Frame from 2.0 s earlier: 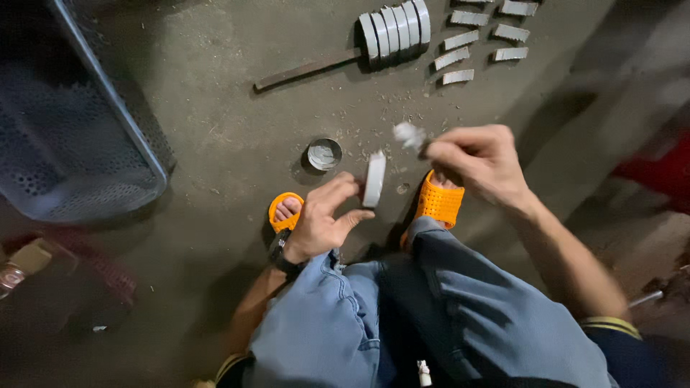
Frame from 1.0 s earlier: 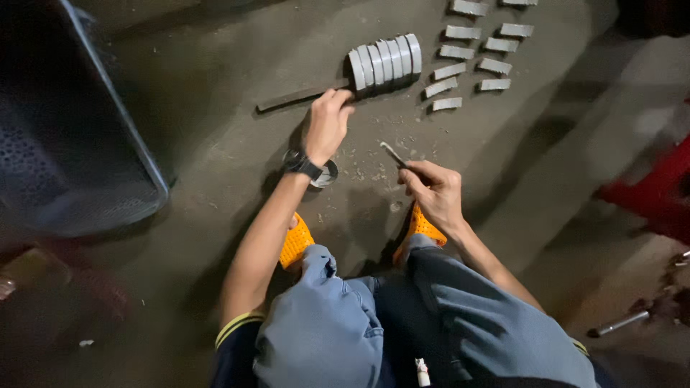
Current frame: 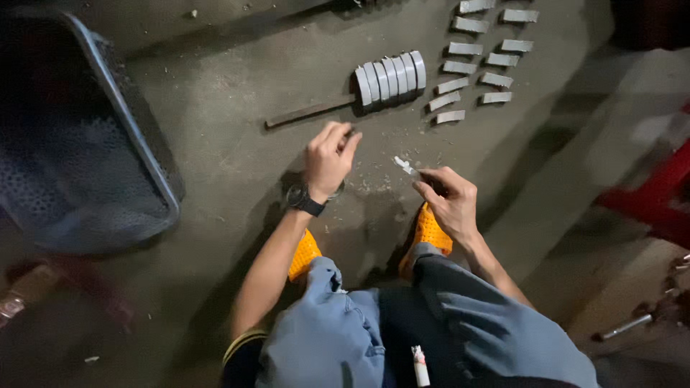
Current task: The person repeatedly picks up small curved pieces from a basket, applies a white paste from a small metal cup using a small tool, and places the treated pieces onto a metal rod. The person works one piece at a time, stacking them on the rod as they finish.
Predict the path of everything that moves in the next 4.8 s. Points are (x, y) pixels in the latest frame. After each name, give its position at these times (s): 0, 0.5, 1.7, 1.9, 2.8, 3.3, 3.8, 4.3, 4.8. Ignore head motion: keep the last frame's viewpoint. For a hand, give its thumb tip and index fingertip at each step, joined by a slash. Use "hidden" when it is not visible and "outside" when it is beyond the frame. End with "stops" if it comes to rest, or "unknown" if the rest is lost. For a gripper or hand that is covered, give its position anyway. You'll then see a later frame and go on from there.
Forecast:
small metal spatula: (415, 174) (384, 195) (404, 209) (397, 209) (402, 209) (413, 205) (426, 195) (405, 214) (401, 206)
curved metal piece: hidden hidden (375, 194) (379, 196) (379, 204) (392, 217) (383, 214) (374, 201) (369, 197)
left hand: (356, 134)/(351, 131) (82, 98)/(75, 101) (389, 229)/(375, 219) (391, 228)/(376, 222) (385, 233)/(373, 225) (384, 241)/(381, 230) (385, 246)/(375, 233) (381, 231)/(367, 223) (379, 226)/(366, 221)
right hand: (418, 183)/(418, 178) (390, 202)/(389, 193) (413, 213)/(414, 221) (404, 214)/(406, 218) (415, 215)/(414, 213) (425, 211)/(428, 216) (433, 202)/(428, 204) (415, 215)/(414, 224) (412, 211)/(415, 214)

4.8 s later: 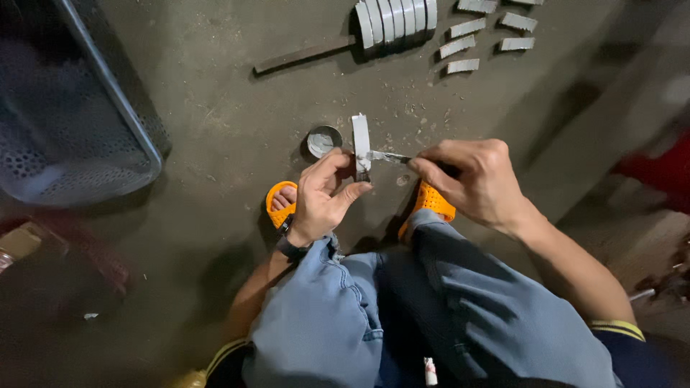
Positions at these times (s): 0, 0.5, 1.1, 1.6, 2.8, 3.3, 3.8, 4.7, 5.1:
small metal spatula: (399, 158) (393, 162) (410, 154) (417, 146) (384, 145) (387, 120) (380, 159) (371, 159) (397, 149)
curved metal piece: (361, 145) (365, 151) (386, 173) (343, 94) (352, 29) stops
curved metal piece: hidden hidden hidden hidden hidden (61, 77) (340, 143) (350, 150) (348, 149)
left hand: (373, 181)/(359, 175) (375, 186)/(358, 177) (377, 199)/(375, 188) (355, 127)/(348, 124) outside (95, 105)/(86, 98) (364, 183)/(344, 166) (366, 188)/(351, 177) (371, 189)/(355, 180)
right hand: (411, 163)/(414, 168) (405, 163)/(409, 167) (422, 157)/(425, 169) (419, 156)/(417, 150) (389, 154)/(392, 145) (394, 132)/(395, 119) (389, 163)/(392, 171) (378, 160)/(382, 148) (404, 154)/(411, 148)

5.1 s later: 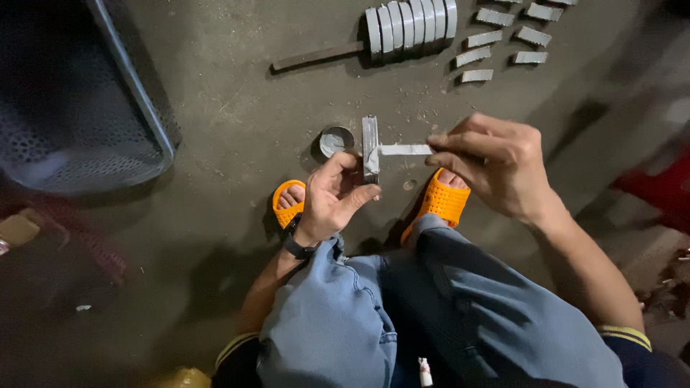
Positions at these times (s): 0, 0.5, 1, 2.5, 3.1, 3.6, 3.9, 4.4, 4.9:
small metal spatula: (418, 150) (405, 162) (399, 172) (414, 156) (465, 124) (426, 153) (412, 150) (411, 140) (397, 160)
small metal cup of paste: (336, 142) (336, 142) (336, 142) (336, 142) (336, 142) (336, 142) (336, 142) (338, 139) (327, 161)
curved metal piece: (371, 148) (370, 146) (366, 143) (389, 163) (391, 162) (364, 26) (363, 36) stops
left hand: (388, 189)/(372, 179) (386, 183)/(370, 173) (381, 184)/(366, 174) (387, 196)/(376, 186) (388, 196)/(378, 181) (362, 60)/(353, 46) (351, 97)/(344, 84) (351, 152)/(317, 123) (297, 142)/(330, 134)
right hand: (426, 156)/(432, 150) (415, 166)/(419, 171) (416, 174)/(421, 178) (426, 159)/(432, 167) (457, 137)/(461, 151) (432, 167)/(431, 171) (419, 159)/(419, 156) (418, 153)/(420, 143) (412, 163)/(413, 161)

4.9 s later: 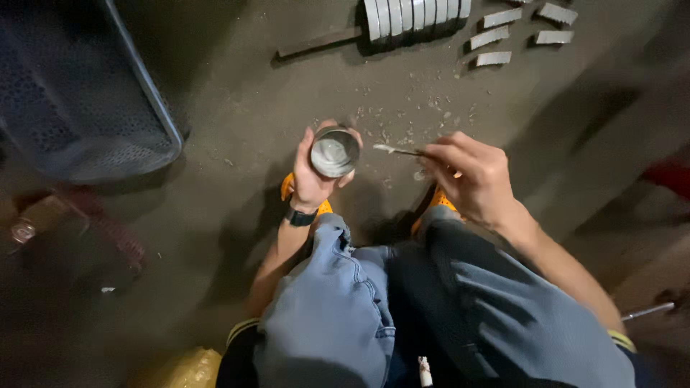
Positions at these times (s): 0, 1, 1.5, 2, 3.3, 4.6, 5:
small metal spatula: (404, 151) (380, 151) (383, 160) (380, 145) (378, 161) (362, 144) (366, 143)
small metal cup of paste: (334, 152) (361, 154) (360, 151) (360, 150) (365, 137) (333, 128) (333, 128)
left hand: (304, 132)/(338, 124) (322, 129)/(367, 132) (320, 124)/(369, 128) (323, 124)/(369, 124) (337, 124)/(374, 114) (250, 129)/(234, 126) (103, 14)/outside
right hand: (420, 154)/(421, 152) (403, 155)/(407, 162) (393, 165)/(393, 166) (394, 150)/(394, 154) (385, 164)/(395, 184) (378, 145)/(379, 144) (385, 146)/(381, 145)

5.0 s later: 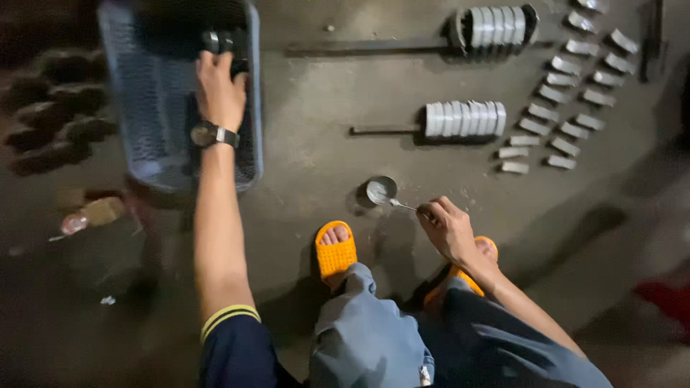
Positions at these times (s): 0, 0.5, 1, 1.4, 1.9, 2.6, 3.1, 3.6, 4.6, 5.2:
small metal spatula: (408, 207) (448, 193) (489, 211) (475, 220) (469, 212) (464, 218) (460, 213) (463, 216) (466, 216) (477, 209)
curved metal piece: hidden (221, 104) (443, 193) (451, 197) (445, 198) (445, 199) (449, 201) (445, 200) (454, 214) (458, 227)
left hand: (238, 74)/(230, 56) (239, 127)/(236, 125) (441, 227)/(431, 219) (449, 232)/(433, 223) (443, 234)/(434, 228) (443, 231)/(430, 230) (445, 232)/(431, 226) (441, 231)/(425, 233) (438, 242)/(432, 231) (441, 251)/(436, 235)
right hand: (423, 213)/(420, 211) (463, 198)/(464, 196) (501, 220)/(496, 231) (484, 225)/(482, 235) (481, 217)/(481, 217) (479, 225)/(484, 223) (473, 221)/(476, 221) (475, 221)/(479, 224) (481, 220)/(483, 223) (493, 215)/(496, 218)

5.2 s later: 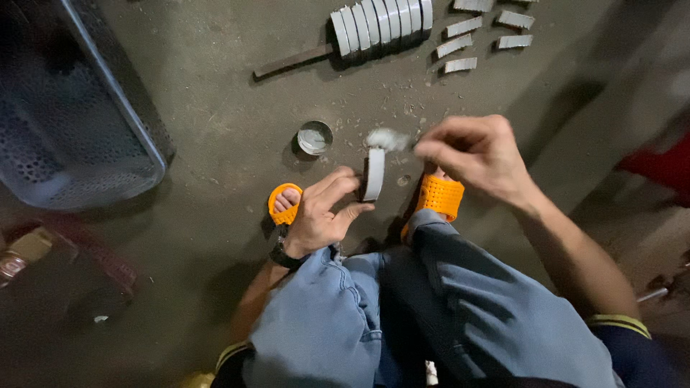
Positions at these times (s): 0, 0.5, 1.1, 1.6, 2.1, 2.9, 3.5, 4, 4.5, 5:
small metal spatula: (403, 142) (421, 128) (377, 145) (377, 140) (407, 126) (400, 147) (399, 146) (413, 141) (428, 142) (390, 148)
curved metal piece: (374, 175) (325, 45) (332, 40) stops
curved metal piece: hidden hidden hidden (23, 5) (335, 128) (363, 134) (374, 144) (387, 163) (301, 52) (319, 45)
left hand: (375, 201)/(365, 185) (332, 76)/(320, 61) (106, 67)/(106, 71) (60, 44)/(43, 36) (344, 167)/(336, 155) (382, 172)/(368, 165) (380, 180)/(367, 167) (382, 193)/(377, 179) (314, 84)/(308, 73) (298, 87)/(292, 79)
right hand: (423, 144)/(427, 146) (423, 139)/(423, 142) (381, 153)/(389, 146) (385, 151)/(392, 143) (427, 131)/(421, 134) (422, 154)/(426, 160) (417, 149)/(418, 155) (424, 148)/(429, 159) (428, 150)/(426, 156) (397, 155)/(396, 160)

